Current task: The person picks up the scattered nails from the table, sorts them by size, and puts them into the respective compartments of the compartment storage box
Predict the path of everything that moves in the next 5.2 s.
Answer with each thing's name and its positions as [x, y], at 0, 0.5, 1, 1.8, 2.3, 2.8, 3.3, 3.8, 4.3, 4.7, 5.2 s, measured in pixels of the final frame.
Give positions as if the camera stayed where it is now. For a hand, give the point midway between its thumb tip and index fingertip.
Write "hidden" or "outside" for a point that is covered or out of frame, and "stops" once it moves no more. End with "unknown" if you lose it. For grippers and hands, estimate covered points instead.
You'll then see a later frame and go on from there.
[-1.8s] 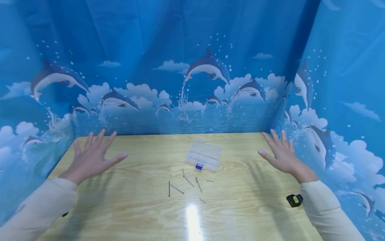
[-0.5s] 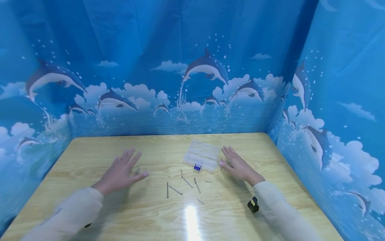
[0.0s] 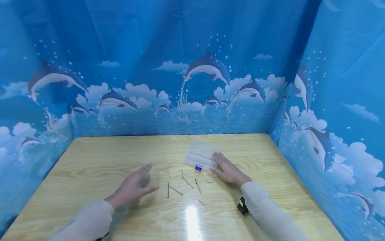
long metal nail: [168, 190] [168, 190] [168, 190] [168, 190] [168, 190] [168, 190] [168, 189] [168, 188] [166, 186] [162, 183] [163, 180]
left hand: [153, 175] [158, 182] [161, 189] [162, 194] [167, 198] [169, 199] [168, 197] [169, 196] [163, 195] [157, 190] [155, 181]

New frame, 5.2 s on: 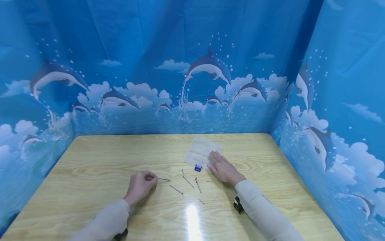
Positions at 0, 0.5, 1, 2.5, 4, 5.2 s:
long metal nail: [164, 179] [180, 164] [196, 154] [201, 156] hidden hidden
left hand: [156, 180] [173, 164] [191, 154] [196, 154] [170, 185] [171, 188]

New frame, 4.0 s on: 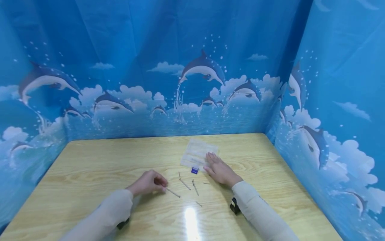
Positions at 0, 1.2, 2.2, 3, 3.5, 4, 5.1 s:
long metal nail: [173, 192] [174, 192] [173, 186] [186, 158] [192, 154] [193, 156] [197, 158]
left hand: [166, 188] [168, 191] [167, 185] [179, 159] [185, 154] [188, 155] [191, 154]

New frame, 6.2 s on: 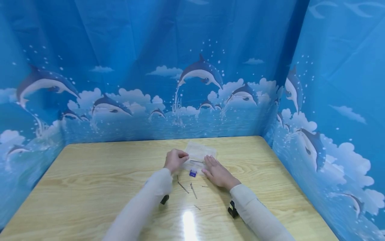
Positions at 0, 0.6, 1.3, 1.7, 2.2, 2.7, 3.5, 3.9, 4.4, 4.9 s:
long metal nail: [183, 187] [183, 187] [183, 187] [183, 187] [183, 187] [184, 188] [183, 188] [182, 184] [188, 165] [193, 156]
left hand: [188, 157] [176, 169] [176, 184] [177, 184] [178, 184] [178, 184] [178, 185] [176, 179] [181, 162] [186, 154]

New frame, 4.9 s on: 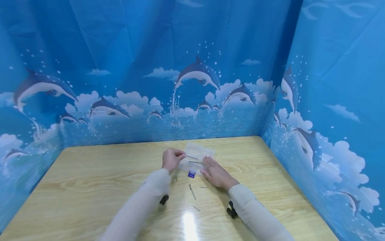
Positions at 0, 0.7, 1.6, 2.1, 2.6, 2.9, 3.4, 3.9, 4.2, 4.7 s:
left hand: [185, 155] [189, 157] [188, 158] [188, 157] [187, 169] [186, 179] [189, 187] stops

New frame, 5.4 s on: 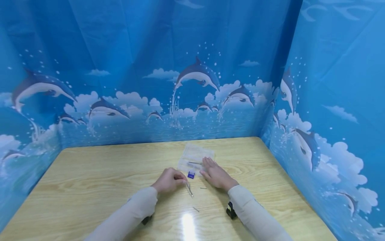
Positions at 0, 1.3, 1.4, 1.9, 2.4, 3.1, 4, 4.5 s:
long metal nail: [189, 188] [193, 159] [194, 159] [193, 161] [194, 162] [194, 163] hidden hidden
left hand: [186, 183] [187, 156] [187, 156] [188, 158] [189, 159] [187, 156] [175, 176] [175, 178]

